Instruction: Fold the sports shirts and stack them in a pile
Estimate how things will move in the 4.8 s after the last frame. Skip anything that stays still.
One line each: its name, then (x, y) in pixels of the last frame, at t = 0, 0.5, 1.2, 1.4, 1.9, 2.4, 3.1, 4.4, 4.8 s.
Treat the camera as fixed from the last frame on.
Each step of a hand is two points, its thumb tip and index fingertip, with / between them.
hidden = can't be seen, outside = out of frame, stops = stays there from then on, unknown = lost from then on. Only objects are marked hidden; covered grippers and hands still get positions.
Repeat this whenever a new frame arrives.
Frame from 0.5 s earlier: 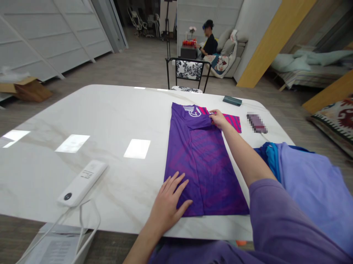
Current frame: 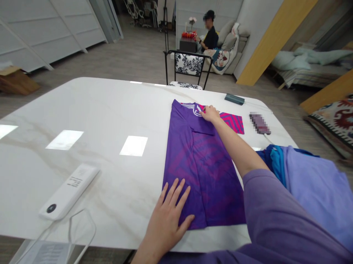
purple sports shirt with pink-striped sleeve: (201, 160) (199, 156) (199, 160) (195, 161) (195, 161) (197, 161) (183, 162) (186, 170) (190, 186)
left hand: (190, 215)/(192, 187) (188, 215)/(191, 185) (185, 221)/(194, 196) (243, 243)/(241, 216) (256, 253)/(251, 226) (228, 234)/(240, 222) (177, 230)/(178, 210) (167, 255)/(169, 219) outside/(166, 258)
right hand: (200, 113)/(204, 111) (178, 108)/(177, 102) unknown

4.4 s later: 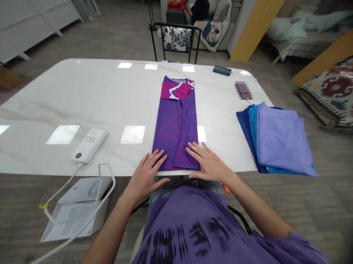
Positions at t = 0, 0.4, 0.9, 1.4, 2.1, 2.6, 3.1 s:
purple sports shirt with pink-striped sleeve: (176, 121) (180, 134) (190, 172) (185, 131) (186, 133) (188, 130) outside
left hand: (167, 177)/(167, 155) (156, 183)/(167, 177) (164, 218)/(172, 218) (168, 103)/(165, 102) (172, 112)/(166, 107) (178, 104)/(171, 103) outside
right hand: (189, 179)/(185, 150) (207, 177)/(191, 170) (239, 213)/(221, 210) (197, 103)/(197, 99) (197, 110)/(205, 108) (202, 105)/(204, 103) outside

